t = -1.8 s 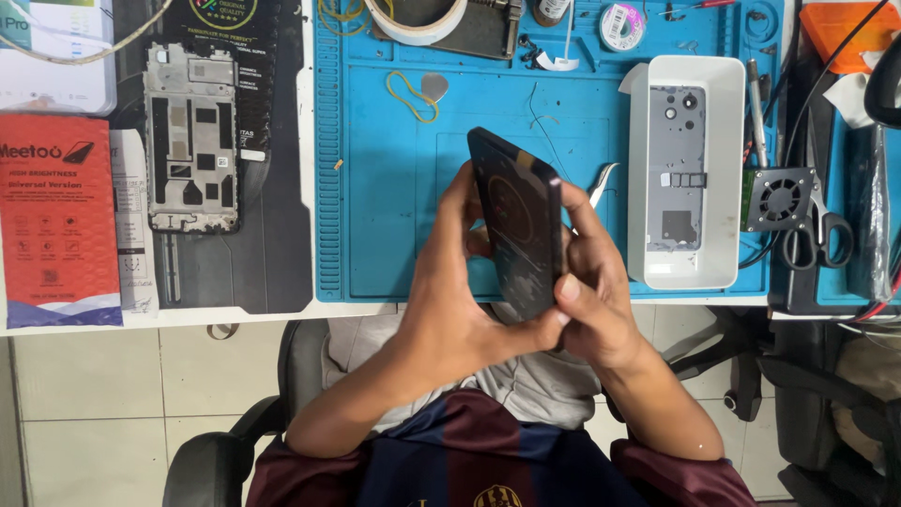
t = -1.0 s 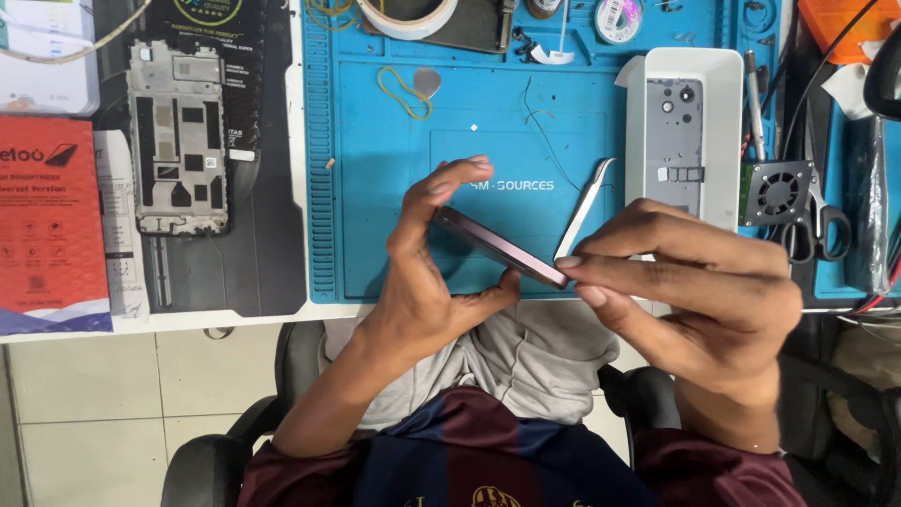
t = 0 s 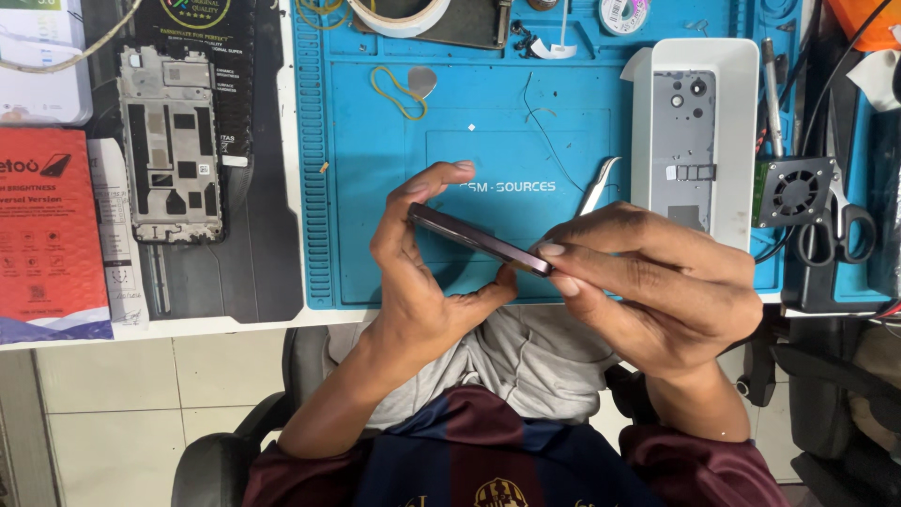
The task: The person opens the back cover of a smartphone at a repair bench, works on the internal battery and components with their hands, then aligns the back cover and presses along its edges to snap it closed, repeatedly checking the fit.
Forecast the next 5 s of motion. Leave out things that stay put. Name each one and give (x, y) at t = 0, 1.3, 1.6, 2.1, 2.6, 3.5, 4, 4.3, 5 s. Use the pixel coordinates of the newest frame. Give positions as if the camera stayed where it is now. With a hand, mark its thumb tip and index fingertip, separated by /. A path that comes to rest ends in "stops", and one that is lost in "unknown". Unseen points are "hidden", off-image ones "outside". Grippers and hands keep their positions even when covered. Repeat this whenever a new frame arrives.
dark smartphone with purple frame and exposed battery: (479, 242) (484, 249) (481, 250) (478, 251) (476, 254) (482, 257) (486, 256) (484, 258) (509, 250)
left hand: (514, 257)/(424, 187) (507, 266)/(548, 228) (504, 275)/(552, 232) (520, 285)/(556, 232) (507, 288)/(556, 236) (510, 287)/(563, 265) (506, 258)/(567, 304) (495, 271)/(553, 304) (475, 269)/(533, 252)
right hand: (556, 263)/(563, 237) (620, 300)/(601, 280) (607, 302)/(591, 282) (611, 302)/(591, 289) (595, 302)/(584, 282) (580, 293)/(568, 272) (564, 293)/(559, 270) (560, 292)/(552, 267) (576, 296)/(562, 260)

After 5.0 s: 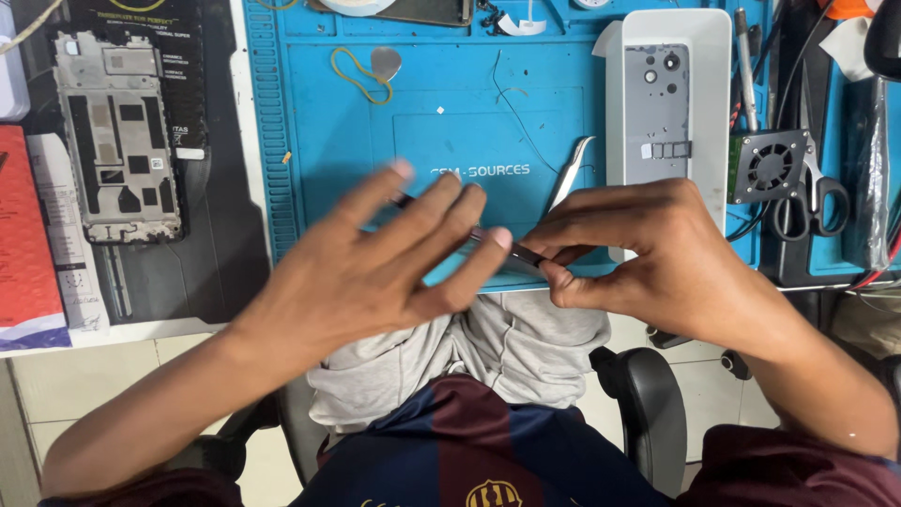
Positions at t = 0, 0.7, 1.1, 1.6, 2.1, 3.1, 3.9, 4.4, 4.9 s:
dark smartphone with purple frame and exposed battery: (476, 234) (468, 234) (536, 262) (551, 283) (502, 256) (502, 246) (432, 206) (420, 207) (393, 202)
left hand: (445, 255)/(497, 234) (525, 269)/(456, 169) (565, 301)/(546, 227) (592, 291)/(536, 242) (556, 261)/(586, 278) (540, 249)/(576, 222) (460, 209)/(481, 161) (391, 210)/(331, 132) (387, 212)/(313, 129)
right hand: (547, 278)/(531, 242) (522, 289)/(533, 249) (585, 282)/(621, 229) (620, 323)/(644, 286) (613, 308)/(615, 259) (619, 287)/(627, 266) (539, 254)/(520, 218) (508, 242)/(490, 209) (413, 212)/(382, 179)

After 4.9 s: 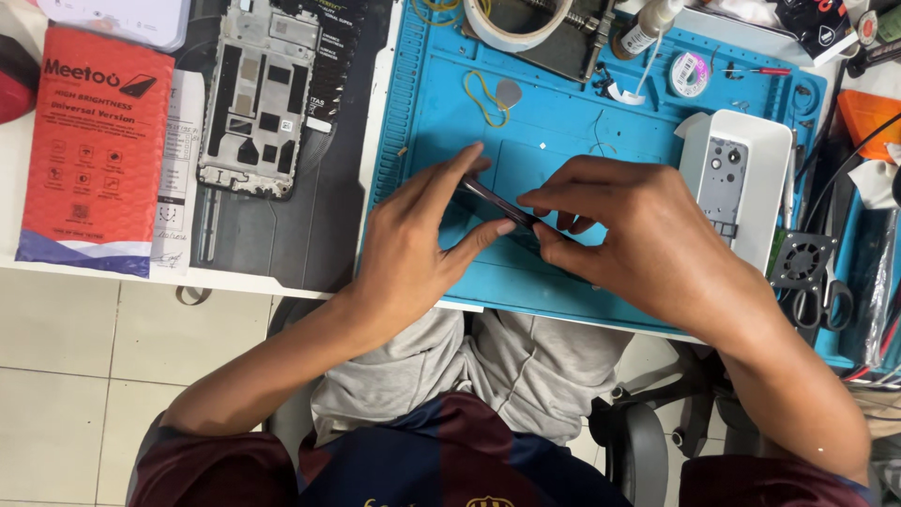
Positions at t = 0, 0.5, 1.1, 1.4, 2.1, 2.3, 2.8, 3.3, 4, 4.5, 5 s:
dark smartphone with purple frame and exposed battery: (524, 223) (573, 240) (678, 305) (710, 325) (716, 332) (716, 336) (721, 344) (741, 348) (742, 337) (612, 309) (558, 288)
left hand: (506, 230)/(474, 145) (567, 253)/(549, 157) (695, 330)/(745, 269) (705, 339)/(775, 297) (702, 336)/(772, 297) (703, 340)/(773, 299) (707, 349)/(778, 307) (721, 346)/(797, 308) (710, 349)/(748, 282) (619, 371)/(615, 226) (542, 353)/(533, 209)
right hand: (541, 236)/(523, 202) (594, 262)/(583, 217) (721, 341)/(739, 309) (741, 351)/(765, 329) (744, 352)/(769, 328) (747, 356)/(771, 332) (757, 360)/(778, 340) (792, 361)/(826, 341) (793, 390)/(805, 340) (622, 376)/(650, 230) (561, 356)/(598, 214)

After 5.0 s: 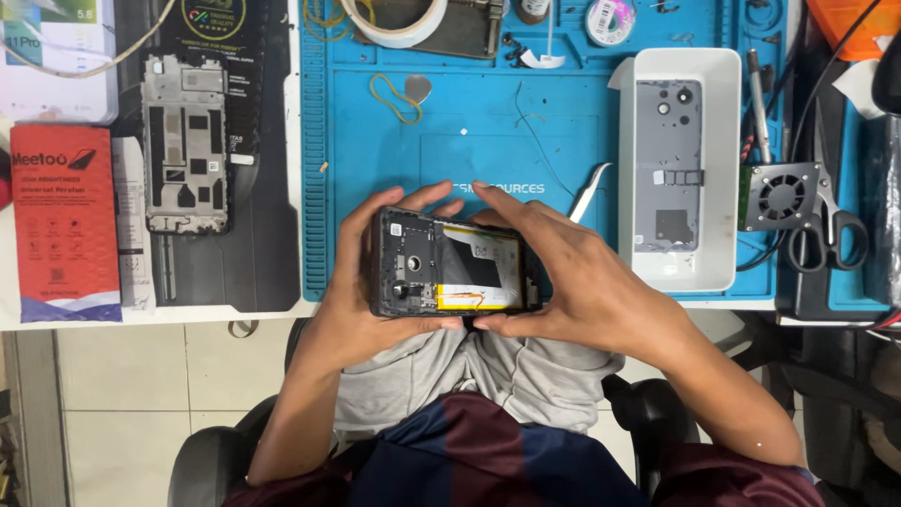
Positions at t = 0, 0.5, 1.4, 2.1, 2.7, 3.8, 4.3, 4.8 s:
dark smartphone with purple frame and exposed battery: (458, 265) (445, 259) (481, 315) (449, 285) (472, 293) (476, 278) (473, 260) (475, 252)
left hand: (460, 335)/(404, 189) (458, 327)/(386, 200) (445, 359)/(429, 360) (365, 348)/(387, 221) (417, 311)/(425, 274) (416, 293)/(417, 261) (426, 292)/(418, 256) (410, 286)/(425, 241)
right hand: (483, 336)/(480, 181) (480, 328)/(493, 176) (491, 295)/(528, 264) (510, 278)/(507, 260) (519, 292)/(495, 297) (543, 269)/(524, 266) (515, 269)/(520, 240) (511, 290)/(519, 211)

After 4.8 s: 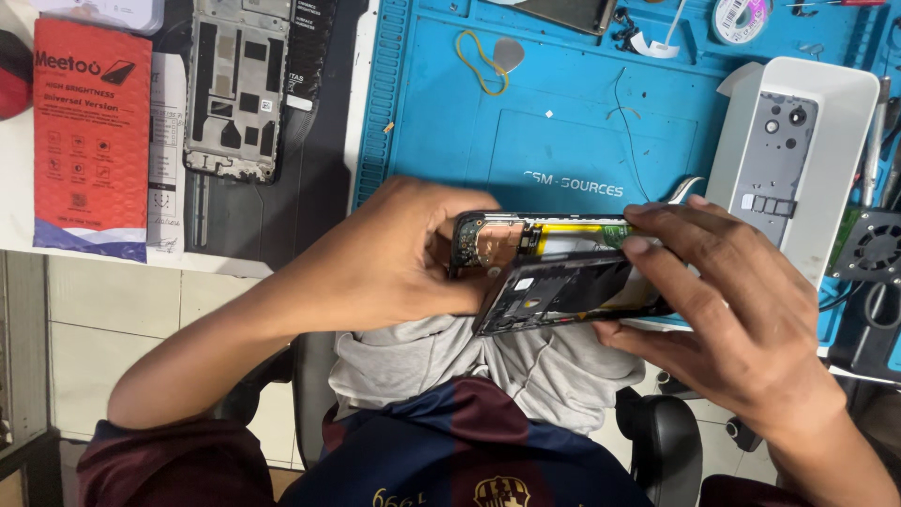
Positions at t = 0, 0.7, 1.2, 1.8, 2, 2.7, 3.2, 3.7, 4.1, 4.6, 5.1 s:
dark smartphone with purple frame and exposed battery: (566, 272) (584, 275) (591, 262) (580, 275) (582, 279) (581, 275) (579, 267) (591, 253) (592, 247) (614, 222) (623, 213)
left hand: (486, 296)/(506, 247) (515, 382)/(535, 165) (508, 353)/(513, 149) (503, 340)/(515, 201) (500, 330)/(514, 211) (483, 284)/(501, 190) (461, 241)/(483, 163) (467, 225)/(487, 153) (500, 312)/(495, 136) (520, 306)/(498, 96) (529, 303)/(508, 78)
right hand: (592, 317)/(639, 242) (609, 346)/(671, 207) (605, 331)/(675, 208) (587, 323)/(643, 227) (583, 319)/(627, 226) (576, 339)/(645, 225) (595, 347)/(651, 247) (618, 345)/(676, 233) (625, 335)/(683, 241) (655, 315)/(711, 228) (656, 304)/(735, 198)

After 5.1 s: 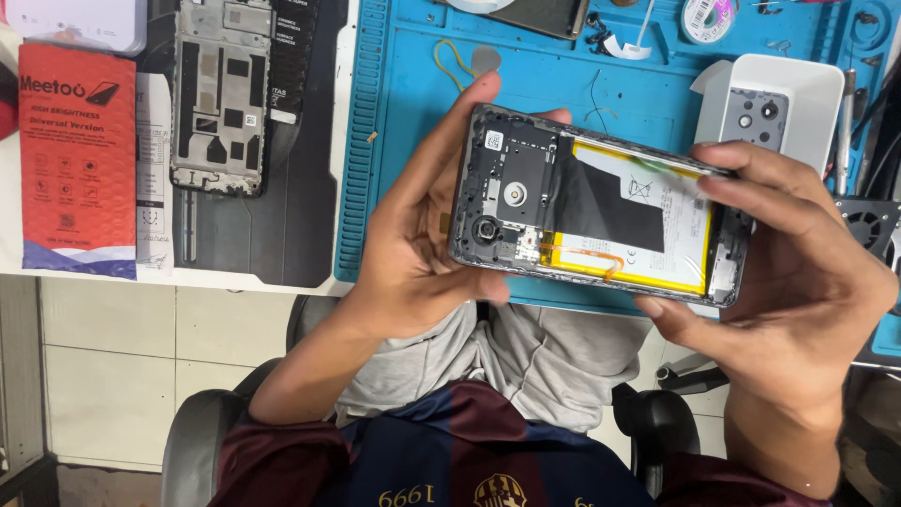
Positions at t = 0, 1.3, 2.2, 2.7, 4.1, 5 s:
dark smartphone with purple frame and exposed battery: (600, 206) (624, 192) (612, 200) (603, 197) (624, 239) (583, 262)
left hand: (510, 296)/(483, 80) (524, 270)/(456, 129) (489, 263)/(507, 229) (485, 267)/(504, 238) (464, 266)/(471, 235) (442, 221)/(465, 197)
right hand: (638, 294)/(707, 186) (669, 251)/(670, 238) (654, 246)/(653, 236) (750, 255)/(692, 234) (787, 225)/(741, 216) (738, 256)/(695, 240)

